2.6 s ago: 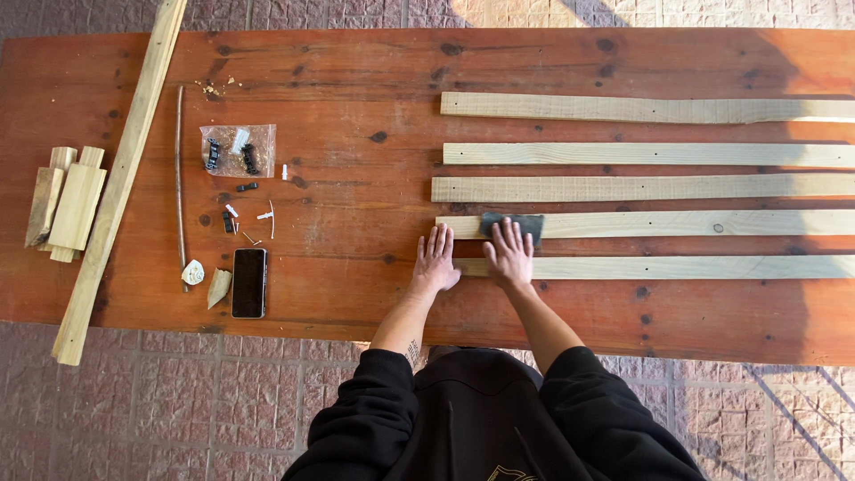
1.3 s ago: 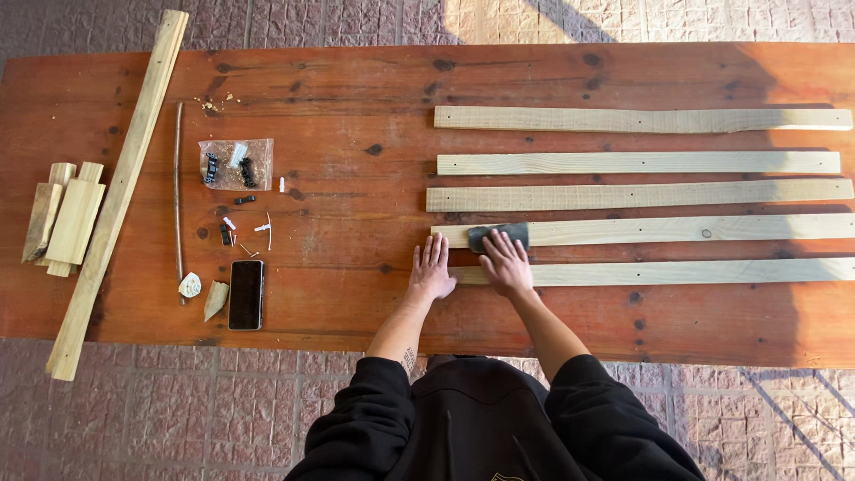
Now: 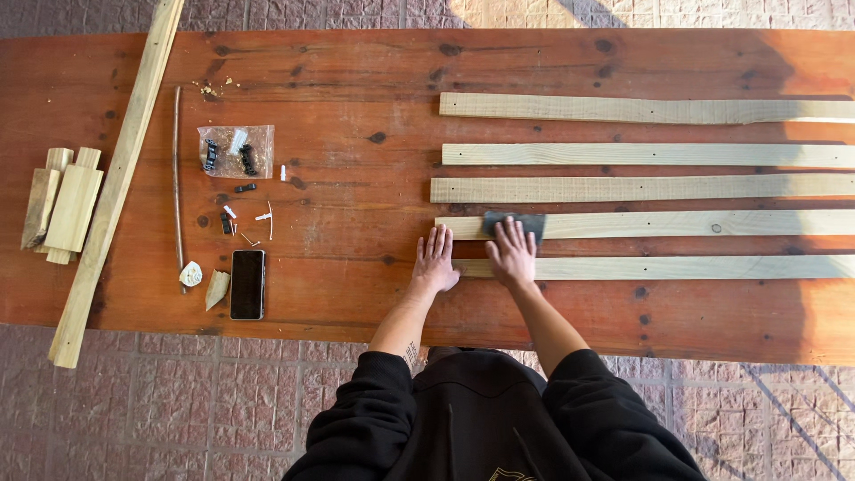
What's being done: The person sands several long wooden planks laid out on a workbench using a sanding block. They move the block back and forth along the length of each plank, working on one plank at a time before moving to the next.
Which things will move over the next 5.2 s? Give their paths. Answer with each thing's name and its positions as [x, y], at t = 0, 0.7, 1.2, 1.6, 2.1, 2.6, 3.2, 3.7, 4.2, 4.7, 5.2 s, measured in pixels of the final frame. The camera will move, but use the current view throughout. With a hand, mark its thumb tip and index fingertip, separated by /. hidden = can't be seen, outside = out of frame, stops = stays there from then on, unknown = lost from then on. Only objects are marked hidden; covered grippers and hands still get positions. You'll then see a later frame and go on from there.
dark gray sandpaper piece: [514, 224] [508, 227] [520, 227] [567, 226] [636, 226] [641, 224] [587, 224] [657, 224] [595, 223] [661, 225] [600, 226]
left hand: [463, 271]/[449, 232] [463, 270]/[448, 232] [464, 264]/[453, 228] [508, 261]/[495, 226] [564, 258]/[542, 223] [572, 258]/[549, 224] [564, 262]/[551, 226] [573, 256]/[549, 226] stops
right hand: [486, 243]/[495, 224] [496, 244]/[494, 227] [510, 241]/[505, 228] [559, 239]/[552, 226] [626, 242]/[622, 228] [620, 244]/[628, 223] [566, 248]/[569, 227] [626, 239]/[634, 220] [574, 244]/[575, 225] [627, 239]/[638, 220] [578, 249]/[581, 228]

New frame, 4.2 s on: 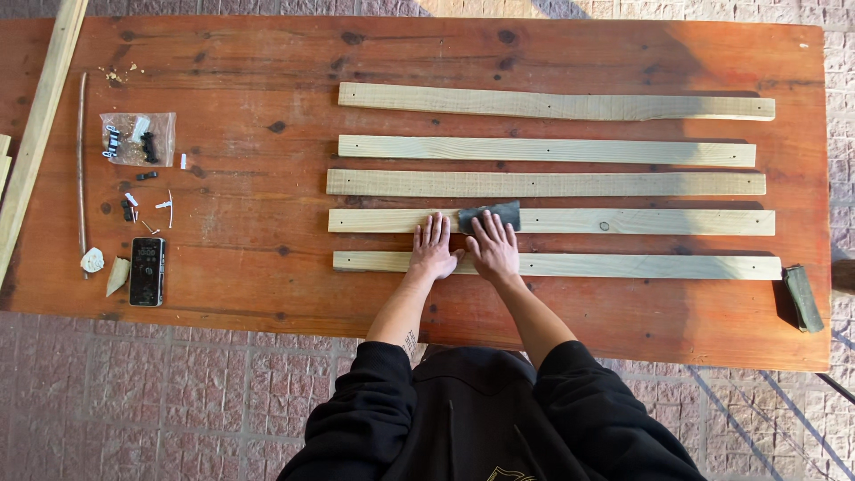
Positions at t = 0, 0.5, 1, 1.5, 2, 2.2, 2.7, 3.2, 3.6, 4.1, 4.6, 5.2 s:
dark gray sandpaper piece: [489, 218] [551, 221] [494, 221] [527, 220] [516, 220] [556, 221] [480, 219] [541, 222] [485, 222] [543, 222] [492, 222] [509, 223]
right hand: [467, 238]/[472, 218] [518, 234]/[533, 216] [470, 243]/[477, 222] [496, 235]/[510, 215] [494, 238]/[500, 219] [528, 233]/[540, 216] [457, 240]/[464, 221] [512, 238]/[524, 219] [462, 242]/[469, 223] [513, 235]/[526, 218] [470, 243]/[477, 223] [482, 239]/[492, 220]

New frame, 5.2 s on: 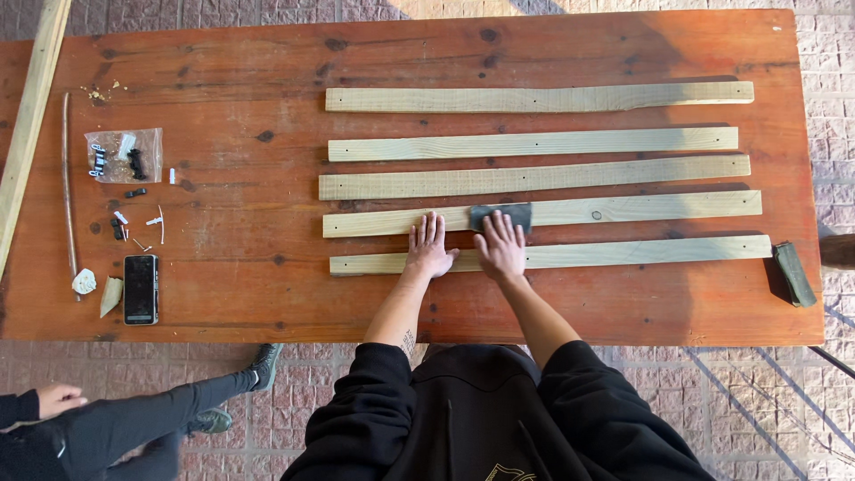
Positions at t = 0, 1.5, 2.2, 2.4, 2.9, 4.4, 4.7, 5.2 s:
dark gray sandpaper piece: [501, 218] [499, 217] [518, 215] [541, 213] [615, 213] [634, 210] [570, 213] [629, 210]
left hand: [460, 251]/[441, 218] [459, 250]/[441, 218] [474, 245]/[455, 212] [495, 244]/[477, 211] [549, 245]/[525, 215] [546, 249]/[527, 216] [541, 250]/[526, 216] [548, 248]/[527, 216]
right hand: [475, 235]/[484, 216] [488, 234]/[484, 217] [510, 229]/[504, 215] [533, 228]/[526, 213] [607, 226]/[601, 212] [602, 227]/[612, 207] [545, 236]/[550, 215] [602, 228]/[609, 208]

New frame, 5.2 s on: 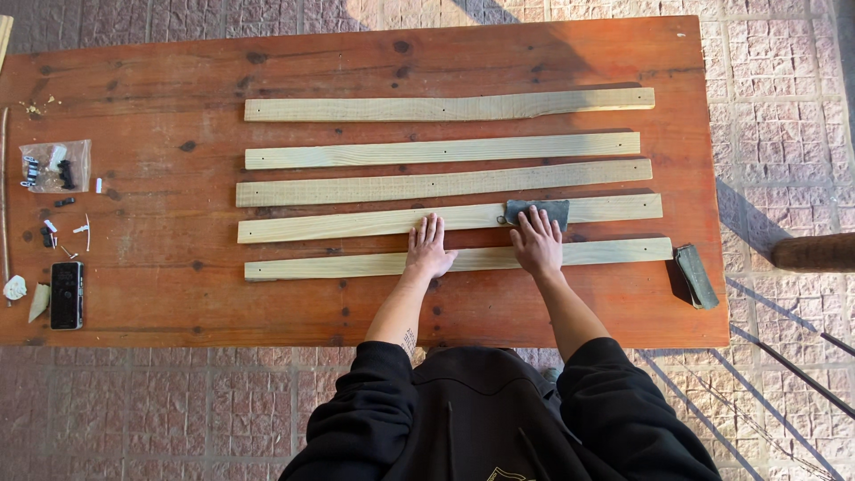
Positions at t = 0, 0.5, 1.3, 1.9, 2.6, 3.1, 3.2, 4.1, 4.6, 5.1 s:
dark gray sandpaper piece: [537, 214] [475, 218] [480, 217] [515, 216] [527, 215] [474, 220] [489, 217] [501, 219] [512, 210] [570, 211]
left hand: [457, 252]/[440, 220] [451, 255]/[440, 220] [452, 254]/[440, 221] [457, 253]/[441, 221] [456, 255]/[440, 221] [451, 255]/[440, 221] [453, 256]/[440, 222] [454, 254]/[441, 222] [465, 244]/[447, 212] [518, 241]/[499, 208]
right hand: [511, 232]/[519, 212] [455, 241]/[459, 222] [459, 241]/[463, 221] [489, 234]/[497, 214] [505, 236]/[511, 214] [462, 244]/[460, 221] [476, 242]/[473, 220] [497, 237]/[488, 223] [508, 225]/[500, 212] [565, 225]/[559, 212]

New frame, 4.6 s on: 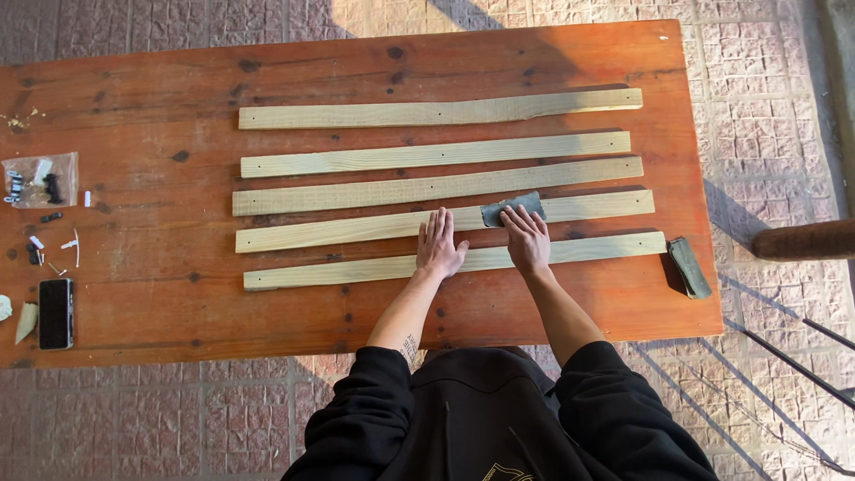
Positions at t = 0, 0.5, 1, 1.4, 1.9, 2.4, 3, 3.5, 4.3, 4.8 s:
dark gray sandpaper piece: [513, 210] [568, 209] [623, 205] [611, 207] [572, 210] [602, 208] [614, 206] [566, 210] [593, 206] [613, 204]
left hand: [468, 244]/[449, 214] [520, 239]/[500, 208] [553, 239]/[527, 212] stops
right hand: [509, 225]/[501, 212] [564, 223]/[557, 210] [618, 218]/[613, 204] [594, 223]/[596, 208] [558, 230]/[558, 214] [578, 226]/[586, 209] [587, 227]/[597, 206] [540, 233]/[550, 212] [568, 226]/[575, 208] [592, 224]/[596, 207]

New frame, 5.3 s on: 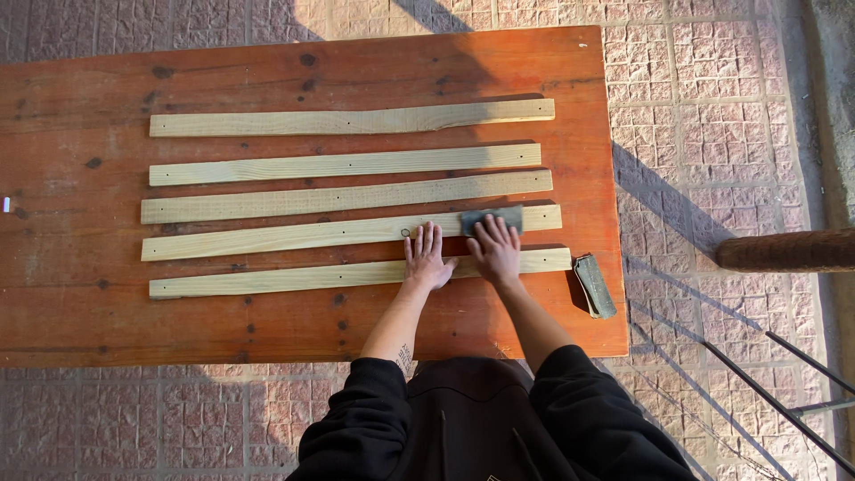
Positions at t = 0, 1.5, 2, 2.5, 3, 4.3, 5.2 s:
dark gray sandpaper piece: [492, 220] [537, 219] [475, 223] [533, 220] [487, 222] [534, 219] [486, 237]
right hand: [468, 240]/[475, 222] [514, 237]/[520, 220] [457, 246]/[460, 227] [505, 236]/[515, 218] [469, 245]/[471, 226] [526, 237]/[522, 218] [487, 252]/[476, 240]

